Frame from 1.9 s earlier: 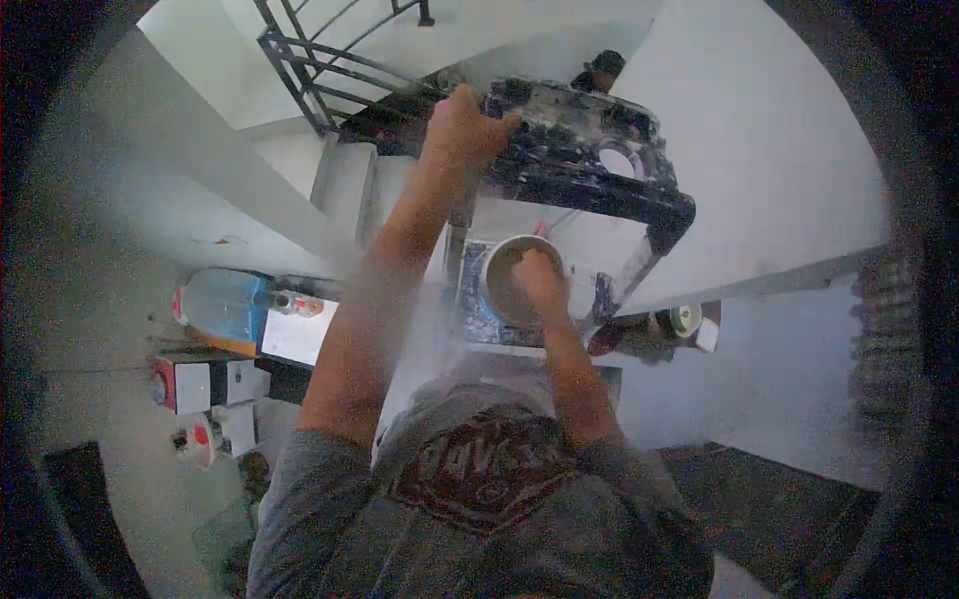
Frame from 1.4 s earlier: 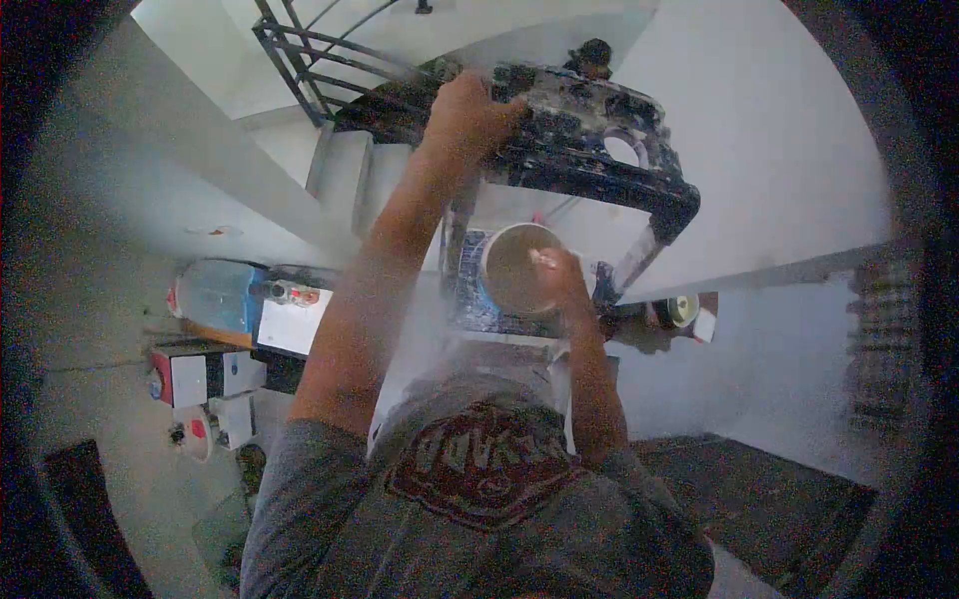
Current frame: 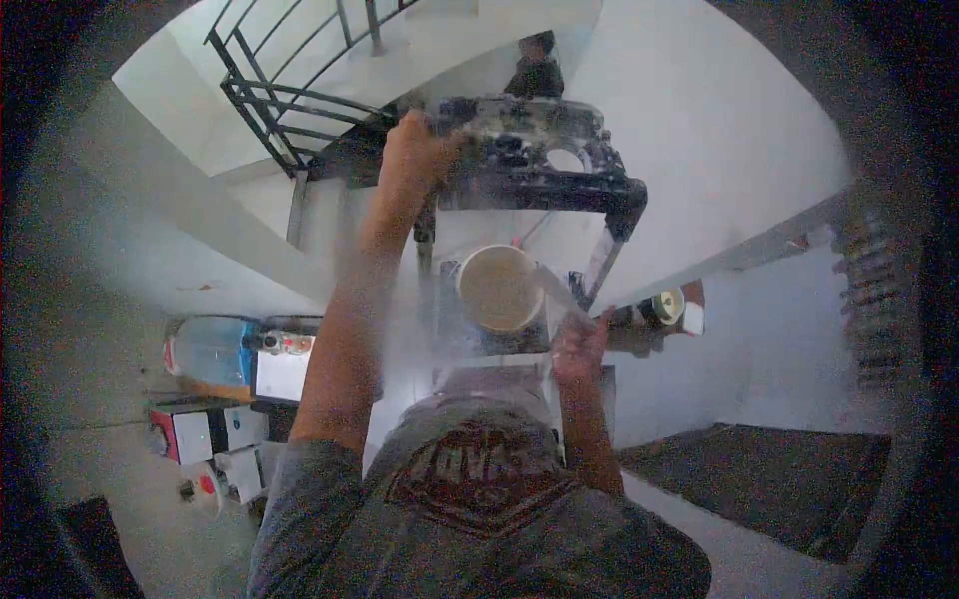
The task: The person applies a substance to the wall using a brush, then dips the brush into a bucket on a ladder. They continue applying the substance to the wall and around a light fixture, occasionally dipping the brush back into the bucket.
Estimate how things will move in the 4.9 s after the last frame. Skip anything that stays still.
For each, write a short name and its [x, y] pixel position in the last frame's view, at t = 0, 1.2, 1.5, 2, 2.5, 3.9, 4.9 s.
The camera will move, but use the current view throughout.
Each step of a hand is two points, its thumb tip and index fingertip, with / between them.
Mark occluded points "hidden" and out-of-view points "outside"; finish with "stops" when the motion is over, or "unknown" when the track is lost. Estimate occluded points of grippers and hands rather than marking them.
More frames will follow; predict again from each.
paint-covered brush: [560, 295] [556, 303] [561, 292] [711, 236] hidden hidden hidden
left hand: [463, 135]/[433, 131] [456, 169]/[430, 161] [456, 167]/[425, 157] [455, 154]/[437, 139] [462, 159]/[433, 146] stops
right hand: [608, 309]/[580, 306] [594, 294]/[575, 300] [602, 308]/[588, 305] [732, 273]/[746, 274] unknown

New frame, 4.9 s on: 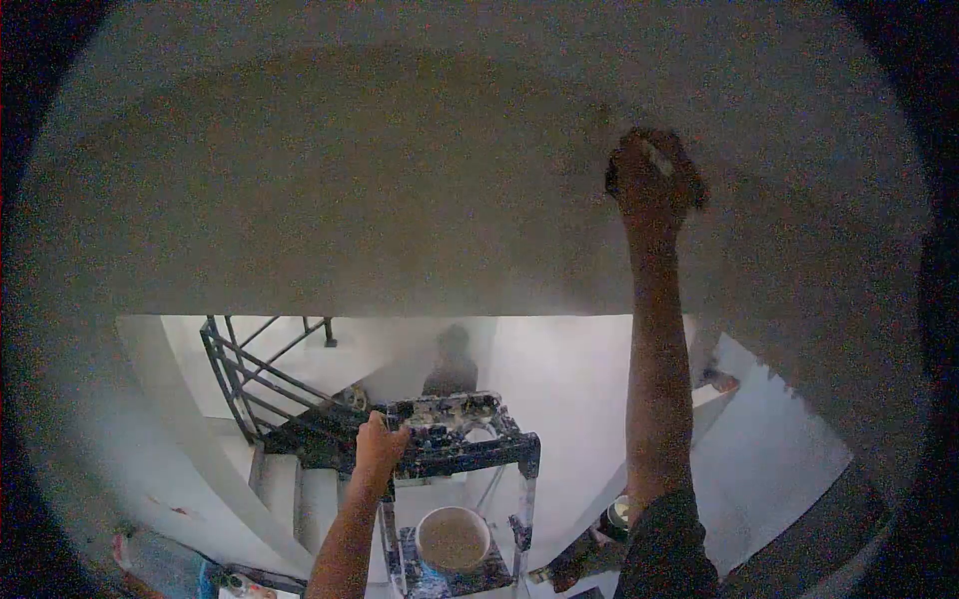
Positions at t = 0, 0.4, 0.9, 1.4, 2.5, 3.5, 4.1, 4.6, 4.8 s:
paint-covered brush: [647, 147] [605, 128] [593, 137] [587, 191] [586, 197] [592, 272] [610, 259] [599, 286] [572, 257]
left hand: [406, 429]/[384, 427] [404, 427]/[382, 425] [405, 429]/[383, 424] [407, 428]/[385, 423] [398, 420]/[379, 415] [397, 420]/[377, 418] [394, 421]/[374, 415] stops
right hand: [620, 146]/[623, 133] [573, 129]/[572, 117] [583, 135]/[584, 134] [583, 180]/[582, 184] [565, 195]/[570, 181] [555, 264]/[562, 271] [582, 253]/[593, 234] [567, 286]/[569, 281] [558, 265]/[560, 274]

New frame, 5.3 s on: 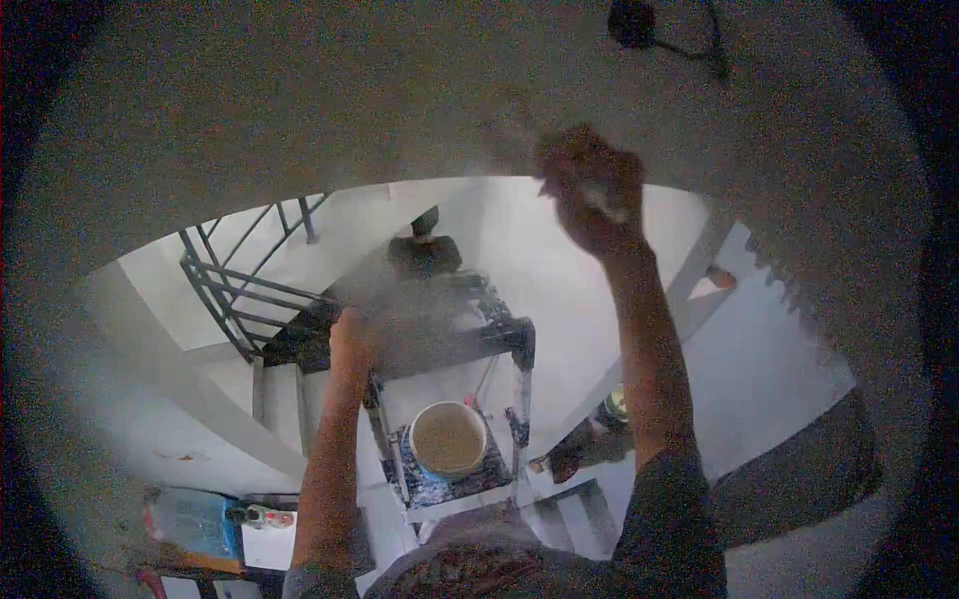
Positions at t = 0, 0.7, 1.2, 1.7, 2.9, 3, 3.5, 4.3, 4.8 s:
paint-covered brush: [557, 162] [533, 202] [501, 224] [494, 251] [588, 221] [644, 186] [651, 107] [549, 146] [597, 47]
right hand: [550, 149]/[555, 165] [510, 237]/[526, 218] [498, 244]/[504, 230] [496, 245]/[502, 254] [556, 231]/[579, 220] [604, 159]/[620, 163] [582, 73]/[612, 62] [520, 154]/[527, 108] [582, 45]/[590, 43]

